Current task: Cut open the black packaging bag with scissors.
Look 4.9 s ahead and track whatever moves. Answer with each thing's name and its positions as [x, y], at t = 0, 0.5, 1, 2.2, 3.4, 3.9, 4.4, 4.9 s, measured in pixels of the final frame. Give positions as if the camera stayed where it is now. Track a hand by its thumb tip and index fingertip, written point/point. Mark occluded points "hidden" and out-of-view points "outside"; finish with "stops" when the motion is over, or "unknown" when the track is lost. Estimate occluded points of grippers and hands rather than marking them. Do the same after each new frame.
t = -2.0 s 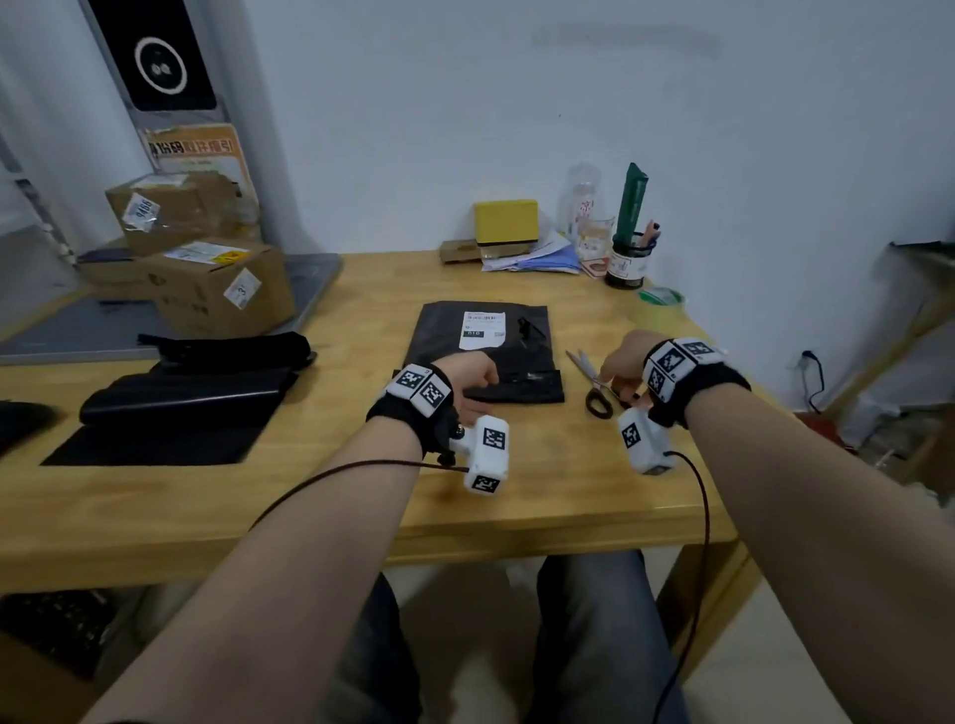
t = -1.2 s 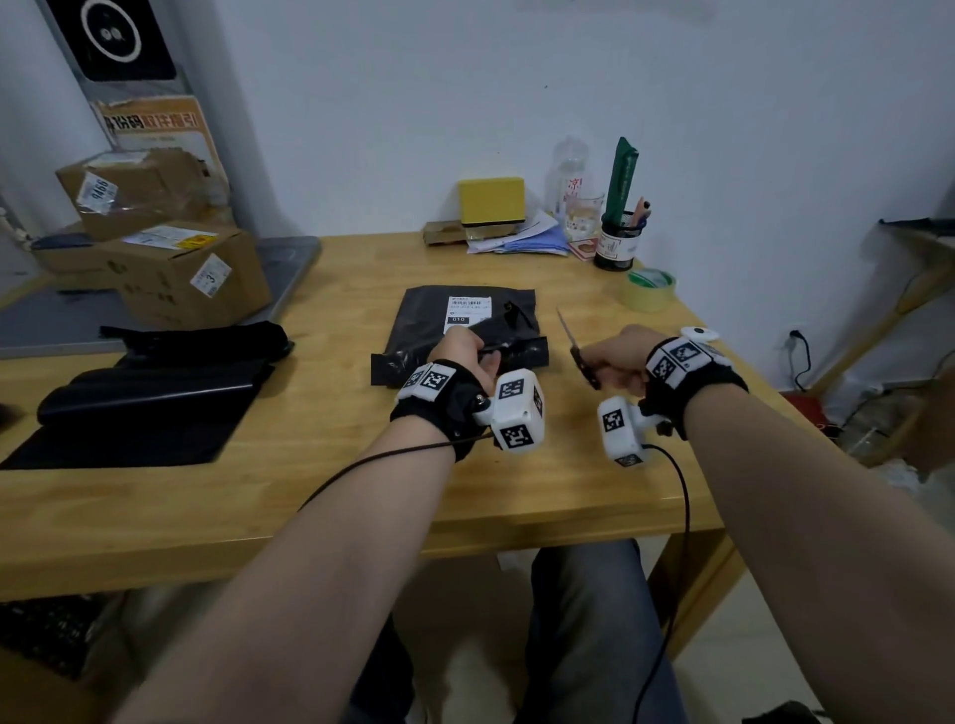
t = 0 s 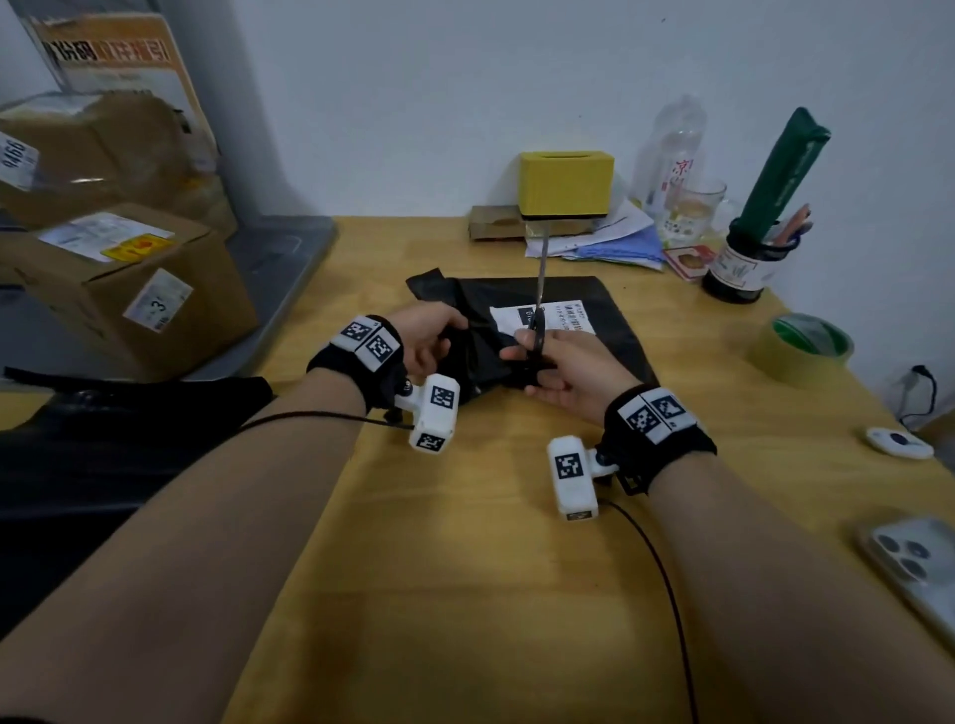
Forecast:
black-handled scissors: [539, 306] [514, 344] [517, 446] [467, 420] [466, 425] [463, 419] [459, 413] [455, 412]
black packaging bag with white label: [530, 325] [530, 334] [529, 342] [516, 343] [518, 347] [517, 347] [513, 347] [507, 352]
left hand: [465, 327]/[464, 330] [452, 379]/[433, 395] [438, 388]/[440, 396] [456, 393]/[446, 385] [459, 396]/[439, 382] [458, 399]/[445, 384] [458, 402]/[448, 384] [458, 410]/[457, 395]
right hand: [519, 334]/[515, 343] [497, 367]/[504, 384] [512, 430]/[524, 502] [455, 402]/[471, 471] [447, 404]/[471, 464] [445, 398]/[469, 460] [442, 392]/[464, 457] [436, 385]/[458, 452]

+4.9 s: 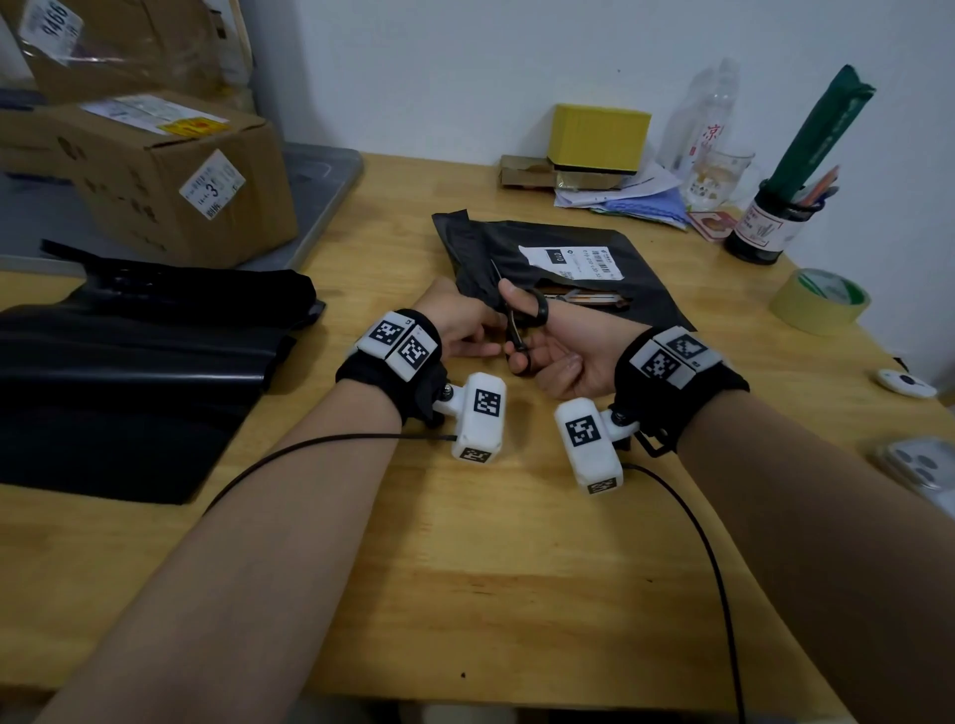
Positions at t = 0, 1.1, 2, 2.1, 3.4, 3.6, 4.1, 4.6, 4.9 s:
black-handled scissors: [512, 315] [515, 309] [506, 305] [506, 305] [494, 291] [492, 291] [491, 290] stops
left hand: [504, 324]/[503, 311] [499, 333]/[500, 316] [495, 336]/[496, 326] [495, 337]/[497, 326] [496, 342]/[500, 328] [495, 342]/[499, 330] [492, 348]/[494, 333] [491, 355]/[494, 340] [489, 355]/[491, 349]
right hand: [498, 285]/[513, 352] [494, 282]/[509, 345] [488, 278]/[506, 335] [493, 274]/[506, 330] [477, 269]/[499, 320] [479, 267]/[498, 315] [475, 266]/[498, 314] [474, 263]/[495, 310] [472, 260]/[493, 306]

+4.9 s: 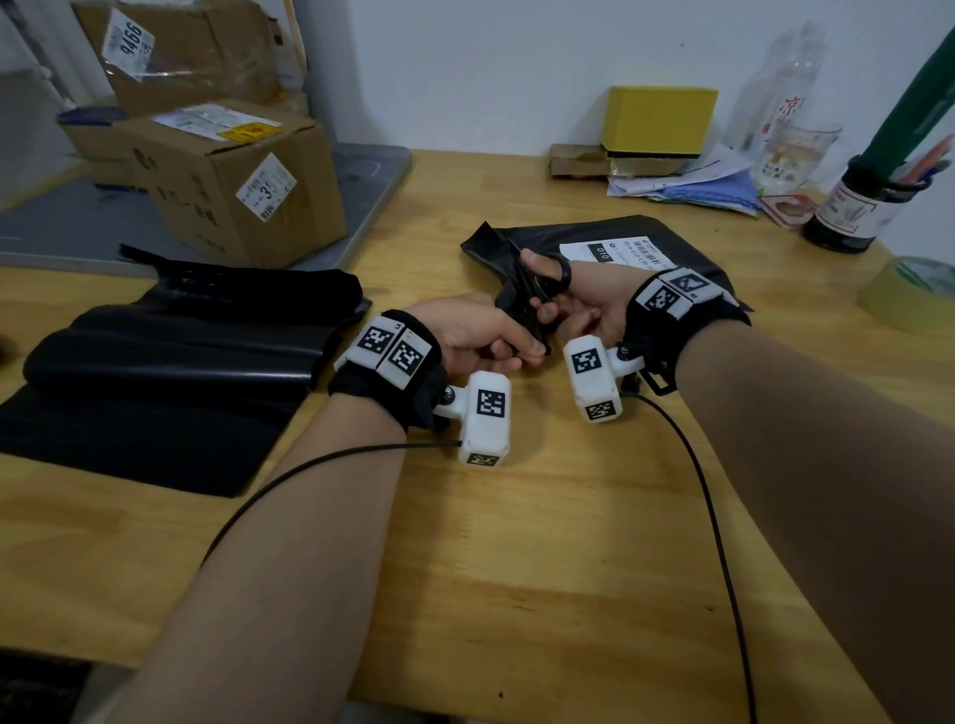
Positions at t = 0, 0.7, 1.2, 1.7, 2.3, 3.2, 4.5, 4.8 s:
black-handled scissors: [534, 281] [532, 278] [577, 320] [621, 298] [602, 209] [580, 233] [537, 263] [539, 283]
black packaging bag with white label: [600, 255] [593, 254] [614, 275] [637, 281] [589, 264] [615, 256] [606, 252] [600, 255]
left hand: [535, 355]/[537, 348] [536, 361]/[538, 352] [546, 367]/[534, 364] [506, 371]/[487, 323] [501, 317]/[512, 295] [460, 255]/[436, 248] [453, 251]/[456, 247] [454, 253]/[458, 252]
right hand: [518, 255]/[539, 304] [513, 252]/[538, 302] [559, 301]/[585, 358] [605, 275]/[617, 350] [592, 184]/[591, 246] [569, 219]/[574, 273] [527, 241]/[541, 315] [529, 259]/[551, 327]

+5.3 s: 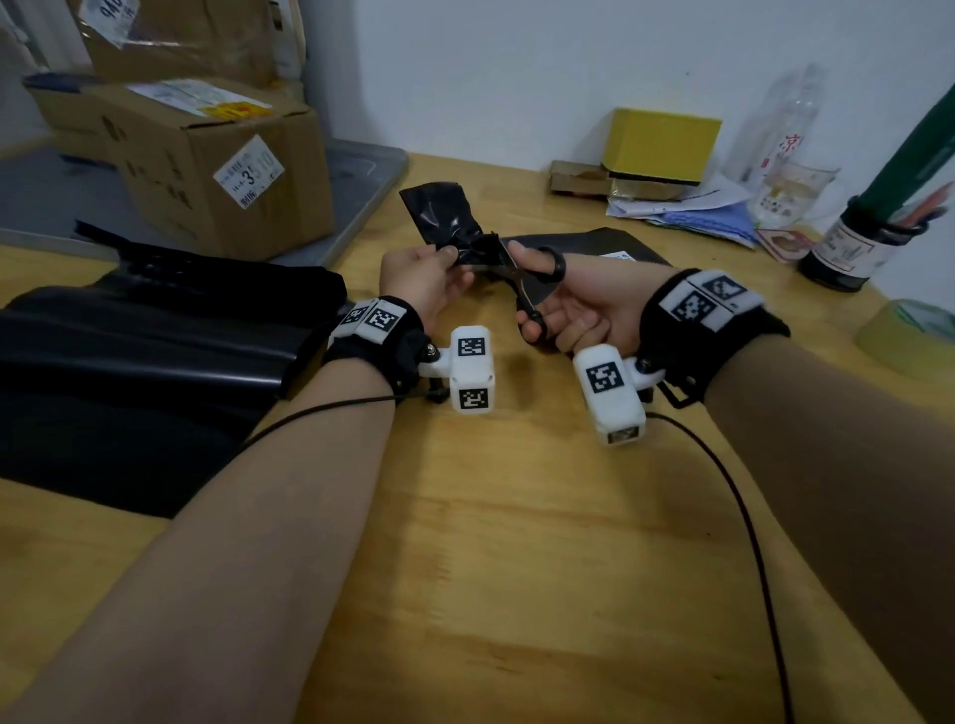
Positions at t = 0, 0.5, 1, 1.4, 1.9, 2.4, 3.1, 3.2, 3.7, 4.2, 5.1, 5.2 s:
black-handled scissors: [518, 279] [530, 301] [515, 287] [508, 270] [509, 270] [505, 265] [502, 261] stops
black packaging bag with white label: [586, 251] [591, 271] [589, 263] [569, 241] [584, 248] [576, 239] [566, 233] [564, 232] [562, 229] stops
left hand: [452, 256]/[461, 256] [450, 257]/[445, 257] [454, 253]/[447, 254] [456, 257]/[458, 257] [452, 256]/[454, 256] [453, 259]/[459, 260] [463, 263]/[468, 261] [467, 266]/[470, 263] [478, 274]/[477, 271] [484, 285]/[489, 284] [487, 298]/[493, 294] [487, 296]/[495, 293]
right hand: [504, 250]/[526, 322] [523, 269]/[538, 347] [505, 245]/[507, 326] [486, 232]/[510, 313] [491, 238]/[510, 299] [487, 236]/[508, 295] [483, 232]/[506, 289] [481, 229]/[502, 291] [481, 222]/[500, 286] [483, 221]/[507, 282] [480, 222]/[507, 287] [484, 218]/[504, 290]

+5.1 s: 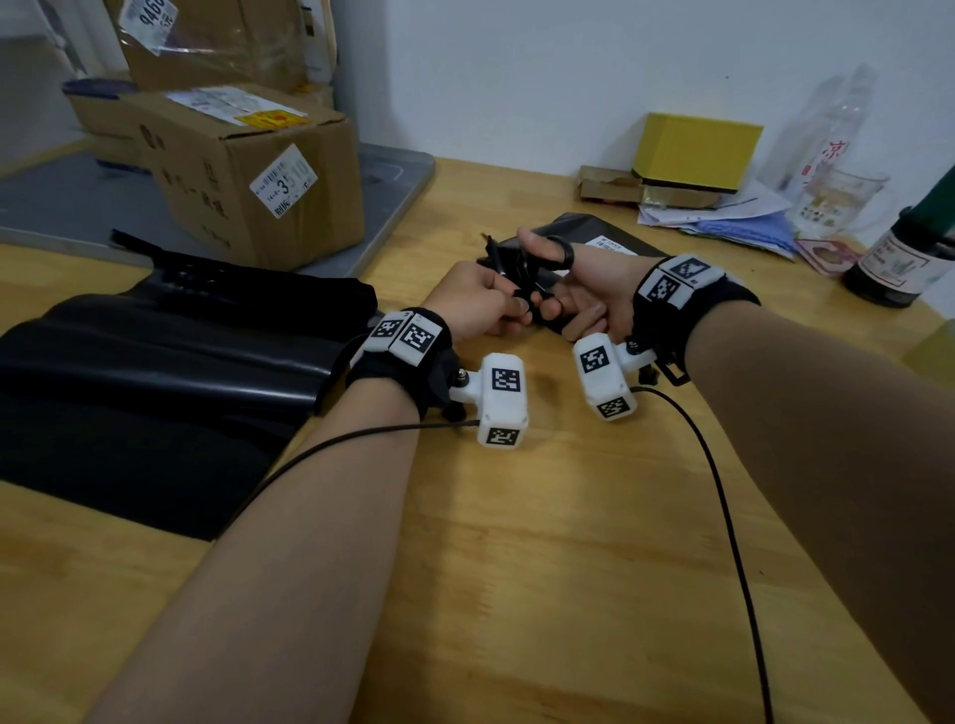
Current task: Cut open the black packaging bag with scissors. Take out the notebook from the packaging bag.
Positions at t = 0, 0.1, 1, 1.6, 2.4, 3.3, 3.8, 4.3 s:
black-handled scissors: [534, 270] [536, 268] [529, 270] [522, 266] [515, 264] [794, 311] [874, 444] [890, 416]
black packaging bag with white label: [594, 239] [596, 239] [593, 242] [595, 243] [595, 244] [618, 287] [637, 281] [637, 281]
black plastic strip: hidden hidden hidden hidden hidden [578, 343] [662, 334] [765, 297]
left hand: [520, 311]/[528, 308] [520, 309]/[529, 306] [517, 299]/[527, 299] [474, 266]/[476, 264] [516, 315]/[504, 319] [591, 356]/[583, 351] [683, 373]/[692, 347] [776, 361]/[784, 346]
right hand: [517, 234]/[543, 301] [521, 230]/[540, 304] [508, 238]/[538, 296] [510, 231]/[532, 301] [489, 235]/[522, 291] [761, 343]/[751, 346] [859, 387]/[849, 388] [827, 358]/[815, 375]

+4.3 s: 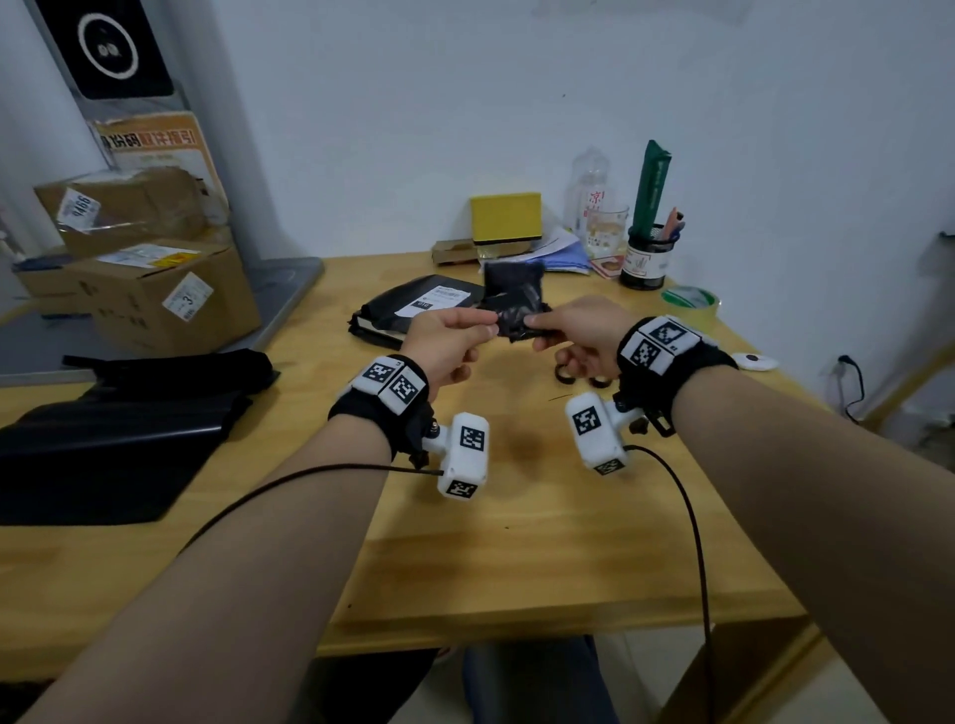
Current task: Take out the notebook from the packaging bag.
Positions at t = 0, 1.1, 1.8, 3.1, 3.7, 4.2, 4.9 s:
black packaging bag with white label: [421, 307] [421, 307] [422, 307] [421, 338] [415, 324] [427, 311] [419, 311]
black plastic strip: [516, 300] [648, 349] stops
brown notebook: hidden hidden hidden [434, 372] [419, 357] [440, 336] [428, 329]
left hand: [494, 331]/[496, 322] [370, 339]/[375, 321] [383, 320]/[390, 308] [359, 360]/[364, 360] [365, 353]/[357, 364] [384, 331]/[379, 338] [372, 348]/[363, 348]
right hand: [527, 324]/[533, 336] [440, 321]/[439, 329] [433, 324]/[427, 329] [479, 371]/[472, 362] [464, 339]/[470, 342] [462, 326]/[456, 326] [455, 313]/[452, 326]

